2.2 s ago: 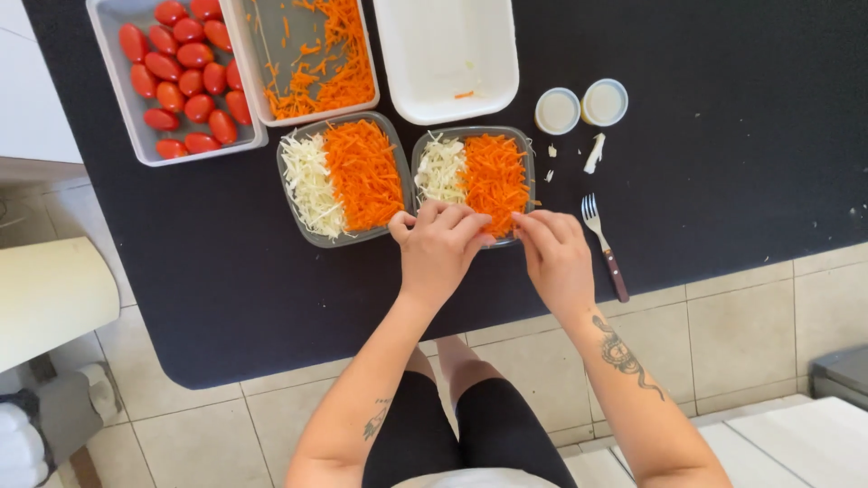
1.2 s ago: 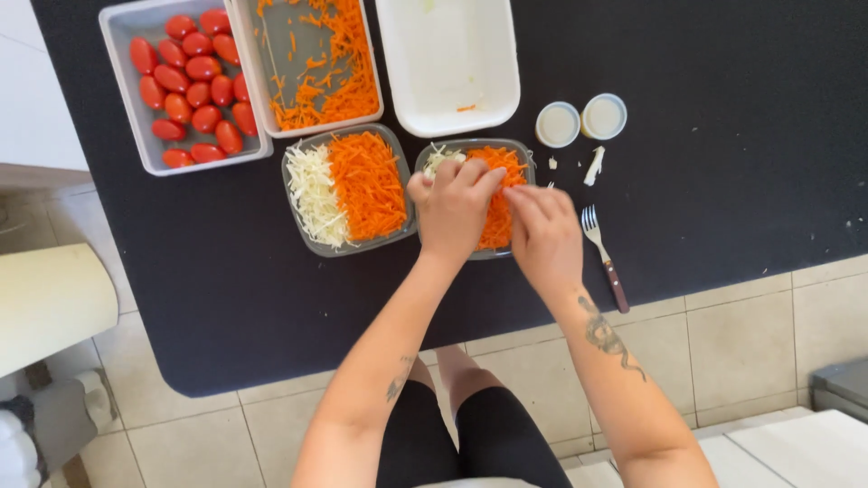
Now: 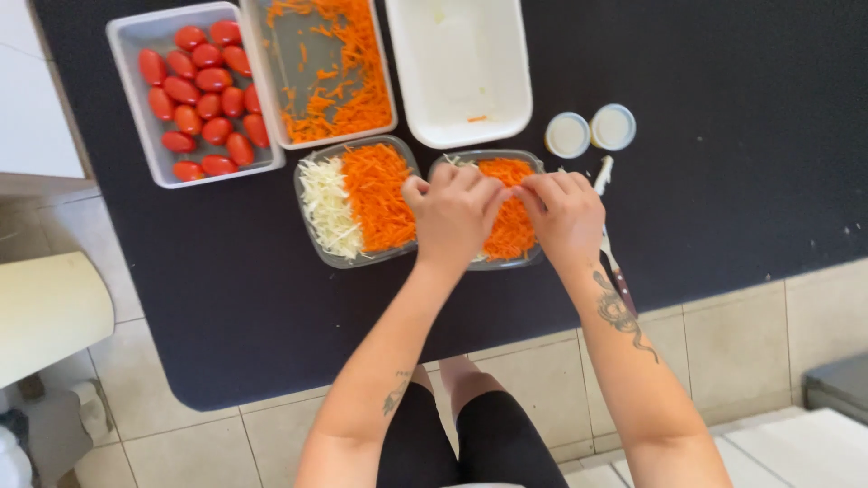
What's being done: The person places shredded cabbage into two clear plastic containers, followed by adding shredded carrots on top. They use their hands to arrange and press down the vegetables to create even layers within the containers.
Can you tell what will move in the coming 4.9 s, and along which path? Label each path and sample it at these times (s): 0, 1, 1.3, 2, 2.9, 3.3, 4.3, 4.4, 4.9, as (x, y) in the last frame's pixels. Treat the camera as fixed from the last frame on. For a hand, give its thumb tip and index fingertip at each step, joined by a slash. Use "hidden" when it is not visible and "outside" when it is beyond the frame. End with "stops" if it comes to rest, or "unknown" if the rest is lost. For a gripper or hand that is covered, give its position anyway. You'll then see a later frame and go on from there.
pinch of shredded carrots: hidden (295, 125) (297, 106) (509, 154) (509, 179) hidden hidden hidden hidden
left hand: (504, 191)/(495, 190) (264, 139)/(265, 151) (250, 143)/(245, 143) (404, 210)/(403, 202) (499, 184)/(493, 180) (504, 181)/(501, 177) (507, 255)/(506, 250) (513, 261)/(509, 253) (519, 255)/(518, 253)
right hand: (522, 188)/(524, 181) (305, 142)/(288, 114) (305, 108)/(289, 110) (512, 168)/(508, 146) (519, 194)/(513, 183) (539, 193)/(521, 174) (531, 251)/(531, 249) (532, 253)/(532, 247) (554, 227)/(566, 197)

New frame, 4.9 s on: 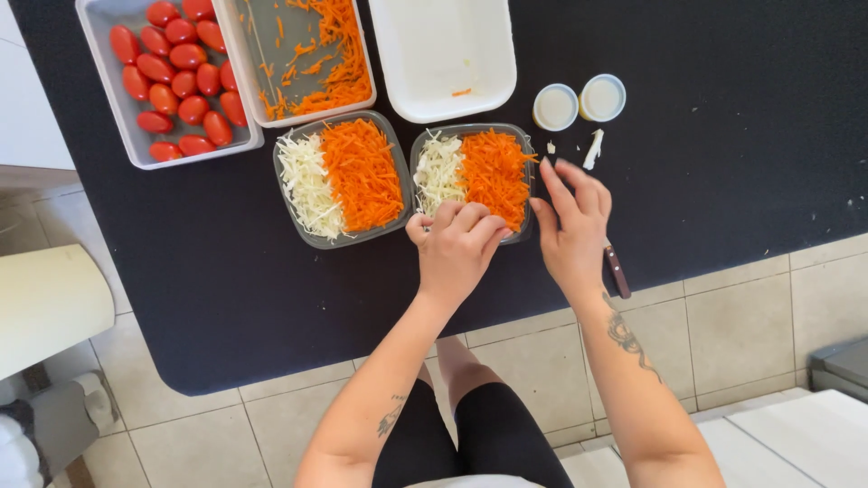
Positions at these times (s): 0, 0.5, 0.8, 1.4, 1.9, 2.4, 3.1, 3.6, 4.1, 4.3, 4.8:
pinch of shredded carrots: hidden hidden hidden hidden hidden hidden (297, 85) (328, 134) (330, 131) (329, 127) (319, 129)
left hand: (500, 227)/(498, 225) (484, 189)/(504, 155) (476, 193)/(505, 156) (465, 236)/(486, 219) (354, 247)/(353, 241) (246, 239)/(246, 239) (258, 200)/(260, 198) (315, 138)/(313, 123) (327, 142)/(320, 128) (326, 143)/(320, 128) (319, 141)/(311, 118)
right hand: (534, 196)/(545, 163) (504, 197)/(525, 146) (491, 217)/(517, 162) (487, 238)/(495, 199) (444, 169)/(440, 151) (291, 115)/(299, 69) (291, 76)/(286, 68) (341, 148)/(320, 125) (346, 139)/(340, 139) (345, 141)/(331, 135) (332, 131)/(321, 120)

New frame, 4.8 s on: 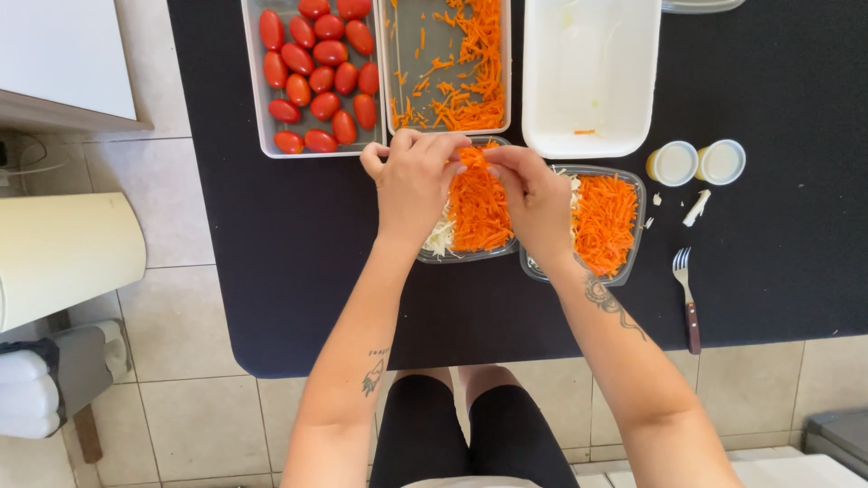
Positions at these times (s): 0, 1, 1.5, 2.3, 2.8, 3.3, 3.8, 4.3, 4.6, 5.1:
clear square container of cabbage and carrots: (458, 199) (458, 199) (458, 199) (458, 199) (458, 199) (458, 199) (458, 199) (461, 199) (412, 222) (438, 211)
left hand: (460, 166)/(462, 144) (464, 160)/(469, 161) (459, 188)/(471, 170) (416, 246)/(418, 247) (416, 247)/(416, 241) (456, 265)/(461, 269) (438, 244)/(429, 246) (404, 231)/(393, 206) (356, 249)/(348, 221) (384, 236)/(373, 203)
right hand: (492, 165)/(488, 154) (513, 165)/(488, 151) (504, 203)/(494, 190) (523, 247)/(527, 227) (540, 250)/(549, 230) (550, 242)/(560, 228) (505, 291)/(509, 287) (488, 283)/(486, 270) (483, 278)/(480, 268) (490, 272)/(497, 248)

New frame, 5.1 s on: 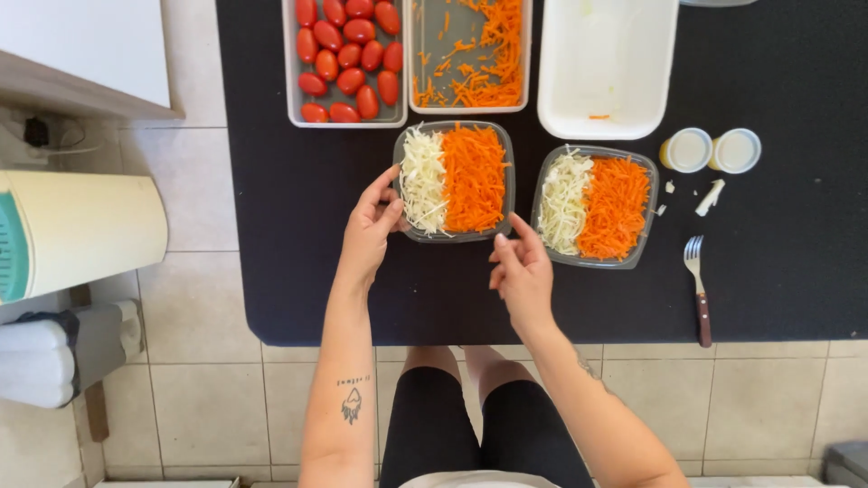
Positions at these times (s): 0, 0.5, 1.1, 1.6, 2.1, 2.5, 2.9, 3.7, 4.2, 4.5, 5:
pinch of shredded carrots: hidden hidden hidden hidden hidden hidden hidden (465, 82) (461, 62) (598, 113) (644, 170)
left hand: (401, 201)/(392, 169) (514, 231)/(513, 222) (561, 245)/(549, 233) (563, 225)/(577, 213) (596, 220)/(597, 209) (603, 202)/(600, 199) (614, 202)/(629, 180) (424, 94)/(424, 96) (427, 105)/(423, 96) (503, 137)/(504, 129) (624, 178)/(634, 160)
right hand: (502, 237)/(510, 217) (656, 244)/(662, 233) (656, 238)/(662, 218) (674, 240)/(680, 224) (670, 227)/(676, 219) (656, 220)/(659, 211) (658, 208)/(674, 193) (478, 90)/(470, 75) (460, 59)/(469, 52) (586, 104)/(599, 97) (644, 194)/(659, 161)

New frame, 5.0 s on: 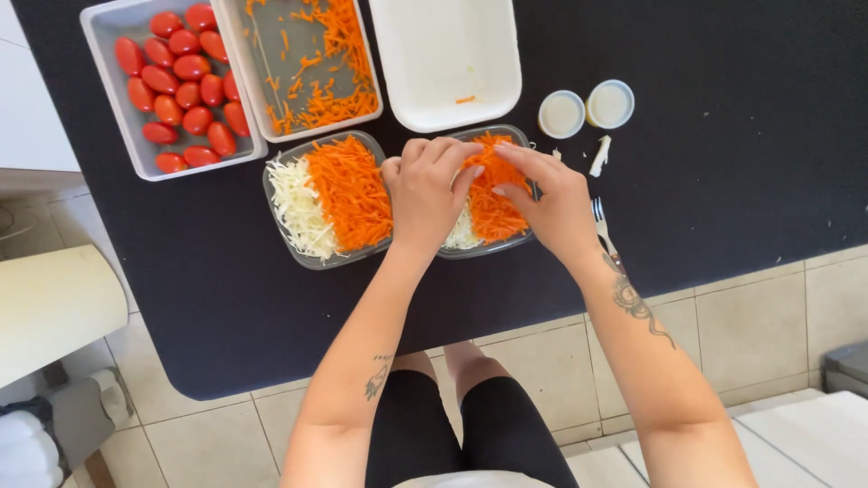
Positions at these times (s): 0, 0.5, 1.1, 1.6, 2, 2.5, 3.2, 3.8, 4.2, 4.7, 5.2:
pinch of shredded carrots: hidden hidden hidden hidden hidden hidden hidden hidden hidden (299, 96) (295, 73)
left hand: (476, 171)/(478, 152) (484, 154)/(483, 149) (491, 151)/(494, 138) (476, 155)/(480, 139) (481, 150)/(478, 148) (489, 154)/(488, 150) (491, 243)/(497, 215) (483, 252)/(481, 244) (318, 227)/(313, 200) (279, 228)/(271, 203) (326, 223)/(323, 201)
right hand: (497, 184)/(496, 149) (506, 171)/(504, 162) (509, 191)/(489, 179) (498, 191)/(487, 180) (499, 154)/(502, 145) (522, 159)/(514, 146) (520, 250)/(499, 217) (516, 220)/(511, 202) (351, 91)/(323, 61) (296, 127)/(293, 71) (298, 75)/(291, 72)

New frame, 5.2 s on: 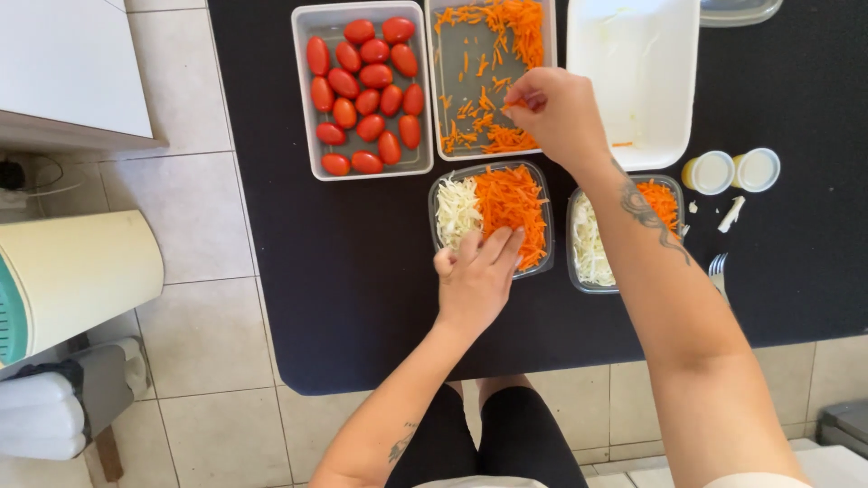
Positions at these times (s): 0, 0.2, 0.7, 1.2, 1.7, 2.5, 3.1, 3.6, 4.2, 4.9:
pinch of shredded carrots: (511, 107) (523, 166) (520, 220) (518, 227) hidden hidden hidden hidden hidden hidden
left hand: (512, 251)/(519, 232) (494, 251)/(496, 232) (511, 218)/(508, 211) (507, 238)/(506, 228) (526, 242)/(527, 200) (504, 220)/(510, 190) (502, 225)/(512, 183) (504, 231)/(518, 186) (516, 308)/(530, 263) (513, 274)/(527, 232)
right hand: (512, 109)/(510, 106) (528, 165)/(525, 151) (522, 222)/(517, 208) (532, 225)/(519, 219) (550, 235)/(563, 221) (541, 238)/(528, 211) (522, 236)/(515, 188) (547, 252)/(536, 203) (542, 307)/(525, 261) (541, 268)/(530, 225)

